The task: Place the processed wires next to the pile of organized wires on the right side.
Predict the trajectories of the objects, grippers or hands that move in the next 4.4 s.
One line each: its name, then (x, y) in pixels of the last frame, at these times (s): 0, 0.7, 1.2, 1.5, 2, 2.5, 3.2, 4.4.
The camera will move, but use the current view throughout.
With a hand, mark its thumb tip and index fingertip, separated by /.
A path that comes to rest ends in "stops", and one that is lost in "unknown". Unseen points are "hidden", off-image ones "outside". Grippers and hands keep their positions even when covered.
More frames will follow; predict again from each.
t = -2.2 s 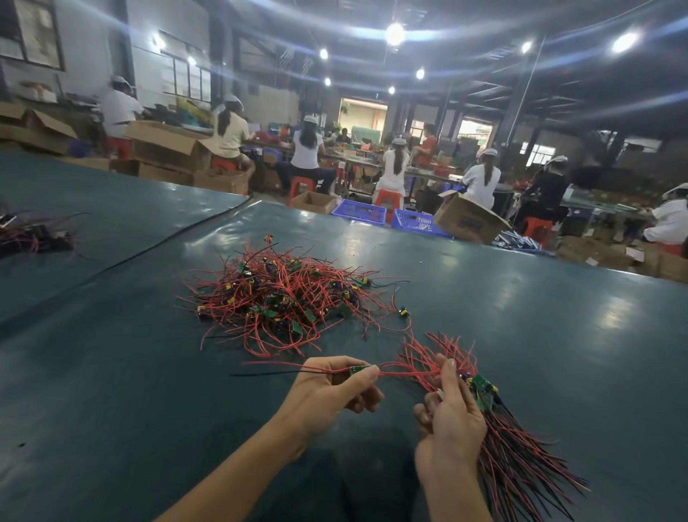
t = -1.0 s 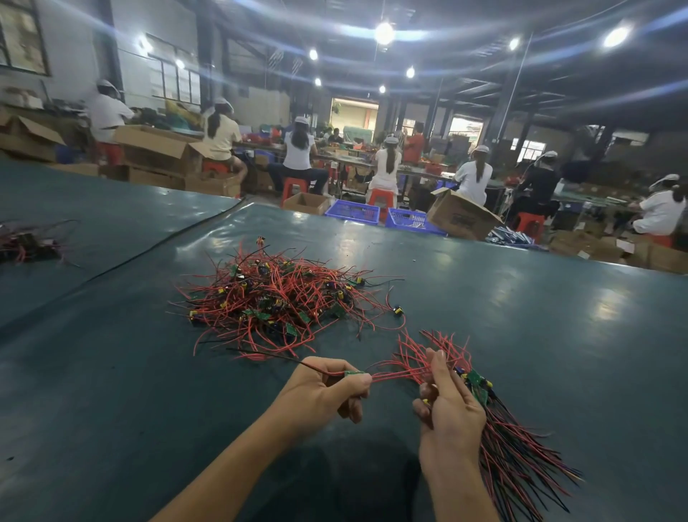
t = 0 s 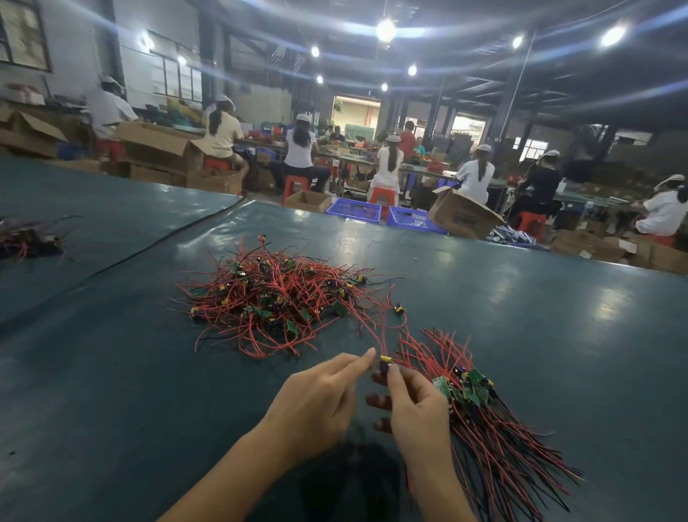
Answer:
small green circuit board with red and black wires: hidden hidden (294, 293) (360, 354) (350, 356) (348, 365) (348, 377) (359, 388)
left hand: (355, 381)/(374, 341) (261, 344)/(264, 333) (280, 326)/(287, 310) (322, 366)/(340, 350) (320, 368)/(330, 337) (338, 346)/(343, 360) (347, 361)/(349, 366) (368, 378)/(364, 399)
right hand: (388, 367)/(378, 368) (357, 388)/(358, 376) (371, 376)/(376, 365) (357, 364)/(345, 367) (343, 355)/(339, 364) (340, 372)/(337, 369) (355, 373)/(349, 373) (364, 375)/(347, 383)

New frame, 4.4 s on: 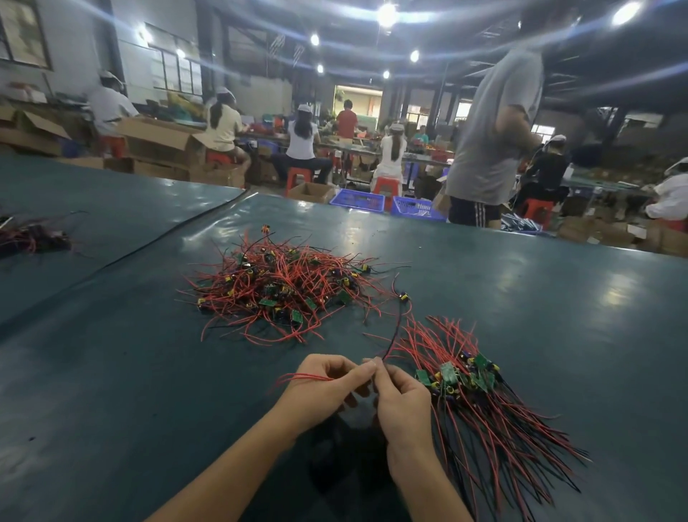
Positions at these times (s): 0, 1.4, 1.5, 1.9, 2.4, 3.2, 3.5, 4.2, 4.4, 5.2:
small green circuit board with red and black wires: (365, 372) (355, 370) (353, 369) (350, 351) (320, 323) (367, 357) (378, 356) (368, 367) stops
left hand: (374, 362)/(370, 383) (381, 376)/(370, 378) (380, 372)/(366, 379) (370, 354)/(356, 363) (321, 312)/(330, 322) (362, 355)/(373, 370) (387, 391)/(387, 376) (374, 348)/(369, 382) stops
right hand: (371, 360)/(354, 367) (375, 351)/(358, 362) (385, 350)/(368, 355) (431, 341)/(423, 342) (452, 332)/(399, 351) (370, 349)/(358, 358) (386, 345)/(372, 357) (376, 348)/(364, 359) (375, 347)/(362, 357) (380, 341)/(365, 353)

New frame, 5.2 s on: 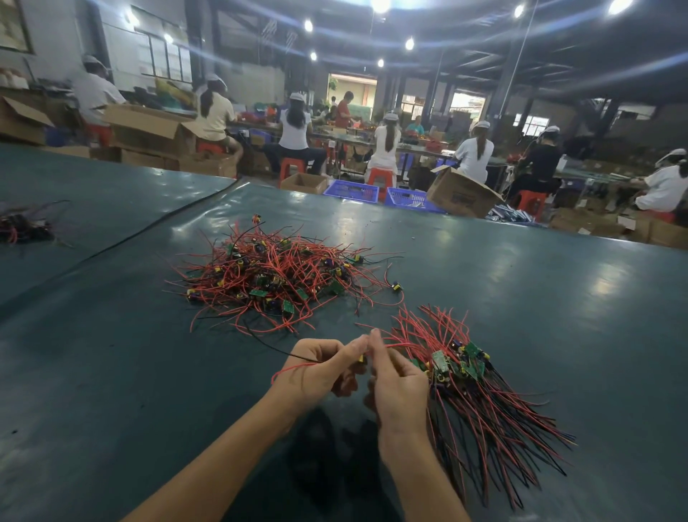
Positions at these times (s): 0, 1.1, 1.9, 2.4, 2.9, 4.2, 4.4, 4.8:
small green circuit board with red and black wires: (360, 358) (414, 349) hidden hidden hidden hidden hidden hidden
small green circuit board with red and black wires: (287, 307) (287, 307) (288, 319) (358, 366) (386, 342) (354, 355) stops
left hand: (367, 340)/(360, 375) (331, 315)/(325, 342) (284, 331)/(284, 334) (351, 362)/(357, 367) (354, 346)/(339, 373) (360, 342)/(355, 366) stops
right hand: (370, 330)/(355, 343) (427, 334)/(405, 361) (422, 333)/(409, 335) (369, 340)/(352, 354) (372, 343)/(395, 324) (426, 329)/(411, 328) (368, 334)/(352, 350) (433, 329)/(415, 327)

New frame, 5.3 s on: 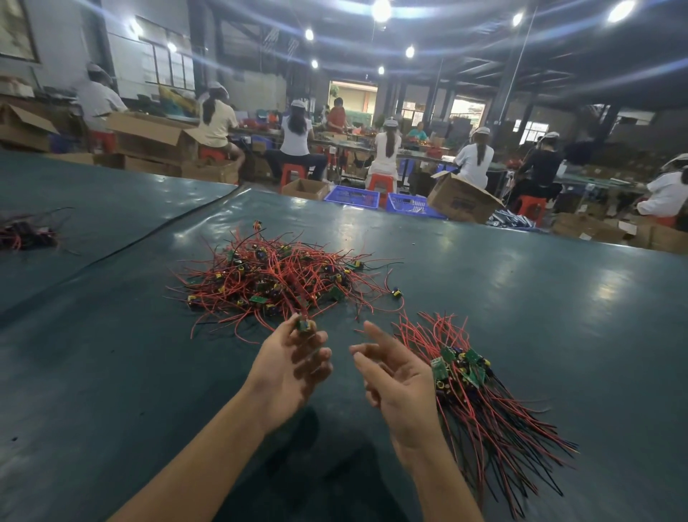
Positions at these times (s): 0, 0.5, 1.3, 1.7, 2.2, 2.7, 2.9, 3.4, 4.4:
small green circuit board with red and black wires: (304, 325) (326, 364) (355, 353) (347, 341) (351, 342) (356, 350) (371, 353) hidden hidden
left hand: (304, 314)/(319, 329) (356, 356)/(336, 376) (361, 346)/(363, 363) (351, 333)/(355, 350) (354, 336)/(358, 351) (355, 335)/(355, 381) (342, 333)/(348, 360) (291, 343)/(290, 327) (326, 317)/(337, 356)
right hand: (349, 358)/(359, 326) (349, 352)/(336, 362) (385, 341)/(382, 356) (421, 334)/(415, 343) (421, 334)/(405, 337) (360, 341)/(331, 376) (388, 336)/(364, 372) (427, 347)/(431, 342) (351, 369)/(346, 369)

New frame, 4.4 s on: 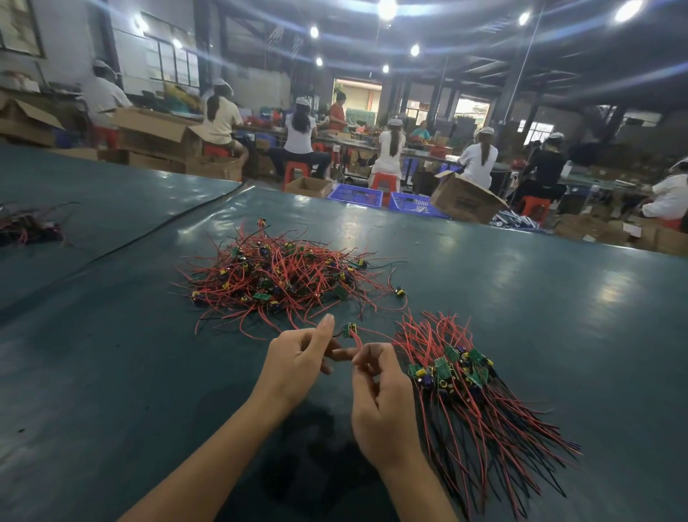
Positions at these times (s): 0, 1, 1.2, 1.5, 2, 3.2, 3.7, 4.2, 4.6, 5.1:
small green circuit board with red and black wires: (350, 329) (365, 348) (357, 363) (360, 365) (359, 370) (350, 335) (341, 362) (353, 338) (349, 350) (349, 347)
left hand: (331, 315)/(340, 354) (359, 348)/(352, 344) (374, 342)/(354, 355) (365, 339)/(359, 382) (371, 347)/(361, 389) (351, 327)/(356, 340) (361, 336)/(362, 379) (365, 351)/(373, 383) (360, 337)/(357, 379) (360, 332)/(357, 381)
right hand: (355, 367)/(351, 366) (377, 339)/(354, 368) (366, 342)/(342, 366) (367, 341)/(349, 344) (440, 333)/(424, 331) (443, 329)/(421, 331) (356, 341)/(333, 364) (380, 337)/(358, 336) (398, 334)/(382, 338) (409, 326)/(387, 331)

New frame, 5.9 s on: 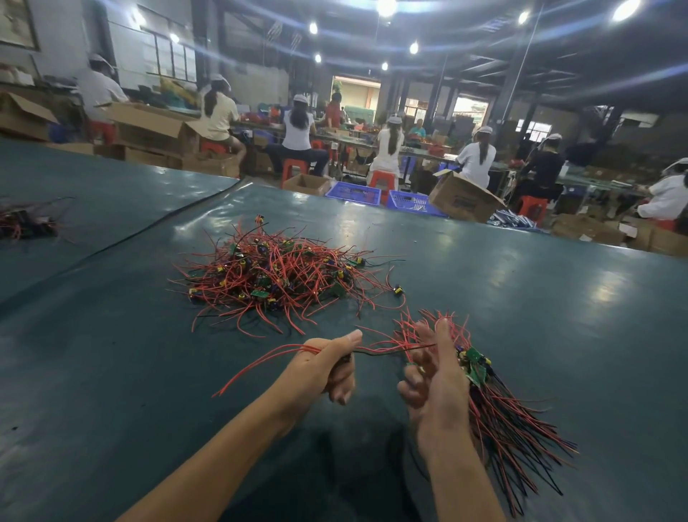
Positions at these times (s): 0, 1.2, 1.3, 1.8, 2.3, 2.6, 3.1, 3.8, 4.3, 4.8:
small green circuit board with red and black wires: (347, 348) (421, 374) (421, 376) hidden hidden hidden hidden hidden hidden hidden
small green circuit board with red and black wires: hidden hidden hidden hidden (314, 338) (323, 342) (328, 346) (329, 346) (339, 349) (392, 348)
small green circuit board with red and black wires: hidden hidden hidden hidden (296, 344) (300, 347) (308, 352) (317, 358) hidden hidden
left hand: (363, 334)/(334, 377) (266, 330)/(255, 313) (265, 324)/(249, 315) (273, 331)/(277, 342) (348, 389)/(343, 396) (362, 355)/(347, 384) (335, 355)/(327, 361) (315, 325)/(315, 334) (343, 326)/(344, 351) (376, 350)/(361, 358)
right hand: (437, 320)/(409, 327) (433, 344)/(431, 339) (431, 344)/(428, 339) (413, 342)/(413, 337) (360, 352)/(350, 357) (345, 370)/(337, 367) (344, 370)/(339, 358) (347, 374)/(338, 364) (345, 343)/(343, 334) (405, 337)/(390, 371)

